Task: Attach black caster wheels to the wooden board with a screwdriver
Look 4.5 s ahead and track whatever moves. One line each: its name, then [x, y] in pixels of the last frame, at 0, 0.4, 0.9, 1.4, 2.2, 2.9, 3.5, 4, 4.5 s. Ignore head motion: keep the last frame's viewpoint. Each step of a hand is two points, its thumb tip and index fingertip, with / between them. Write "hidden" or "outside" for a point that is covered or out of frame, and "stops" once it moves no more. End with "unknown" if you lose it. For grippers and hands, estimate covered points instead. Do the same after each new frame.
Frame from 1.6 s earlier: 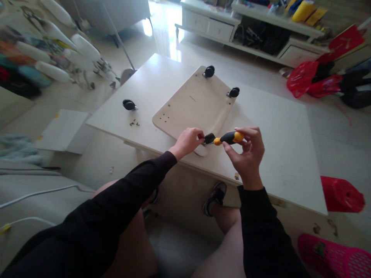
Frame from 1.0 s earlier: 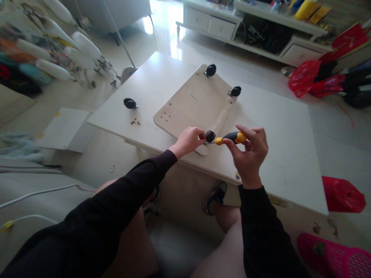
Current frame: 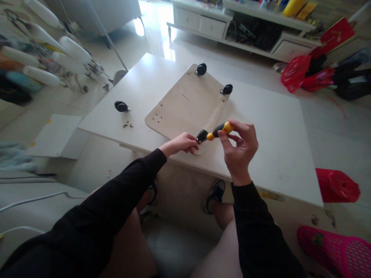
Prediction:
right hand: [220, 133]/[229, 121] [225, 132]/[232, 121] [220, 133]/[232, 124] [226, 132]/[236, 121] [219, 132]/[233, 122] [218, 132]/[232, 121] [219, 133]/[230, 119] [223, 132]/[235, 115] [220, 133]/[232, 117]

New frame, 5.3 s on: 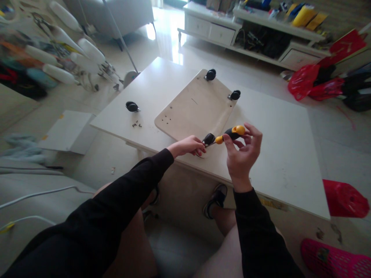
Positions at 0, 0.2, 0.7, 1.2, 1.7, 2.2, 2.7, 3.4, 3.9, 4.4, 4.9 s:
yellow and black screwdriver: [228, 135] [229, 134] [230, 135] [229, 133] [244, 134] [247, 134] [246, 133] [251, 132] [248, 128] [261, 129] [265, 128]
left hand: [206, 150]/[206, 150] [205, 150]/[206, 150] [206, 149]/[206, 150] [206, 150]/[206, 150] [202, 150]/[206, 148] [204, 147]/[204, 147] [205, 147]/[205, 146] [159, 112]/[157, 112] [140, 120]/[138, 120] [193, 135]/[196, 129] [206, 154]/[209, 140]
right hand: [224, 137]/[242, 125] [231, 138]/[244, 124] [226, 138]/[241, 123] [227, 137]/[242, 120] [242, 139]/[264, 124] [245, 137]/[266, 124] [244, 137]/[265, 124] [248, 134]/[269, 123] [246, 129]/[265, 119] [259, 129]/[282, 120] [265, 130]/[289, 121]

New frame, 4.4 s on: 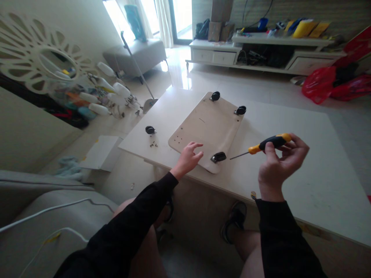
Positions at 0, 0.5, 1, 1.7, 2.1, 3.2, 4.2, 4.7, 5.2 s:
yellow and black screwdriver: [266, 144] [270, 143] [262, 143] [250, 141] [240, 142] [237, 145] stops
black caster wheel: [219, 158] [220, 157] [221, 157] [220, 159] [224, 162] stops
left hand: [201, 152]/[204, 146] [216, 169]/[218, 155] [221, 180]/[222, 165] [219, 171]/[218, 156] [225, 183]/[224, 175] [215, 163]/[217, 165] [211, 169]/[218, 165] stops
right hand: [264, 144]/[287, 134] [270, 145]/[295, 136] [261, 144]/[286, 134] [249, 143]/[272, 134] [237, 144]/[254, 134] [237, 148]/[248, 134] [231, 150]/[243, 139] [239, 148]/[250, 135] [241, 148]/[249, 136]

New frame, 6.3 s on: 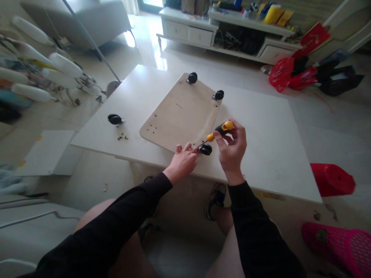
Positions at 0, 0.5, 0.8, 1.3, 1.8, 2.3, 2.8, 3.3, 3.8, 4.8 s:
right hand: [215, 133]/[227, 119] [222, 133]/[232, 116] [222, 133]/[232, 116] [220, 132]/[233, 116] [224, 133]/[233, 117] [221, 132]/[232, 121] [225, 133]/[235, 116] [221, 131]/[234, 117] stops

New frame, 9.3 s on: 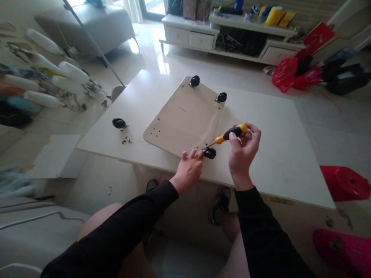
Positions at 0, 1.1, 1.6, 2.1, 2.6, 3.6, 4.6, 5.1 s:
yellow and black screwdriver: [230, 134] [230, 133] [235, 133] [239, 132] [251, 135] [247, 133] stops
left hand: [198, 166]/[204, 158] [198, 166]/[204, 158] [199, 164]/[203, 160] [201, 150]/[202, 155] stops
right hand: [229, 134]/[244, 125] [231, 134]/[245, 124] [235, 134]/[251, 125] [239, 133]/[255, 125] [254, 134]/[273, 126] [249, 133]/[267, 125] stops

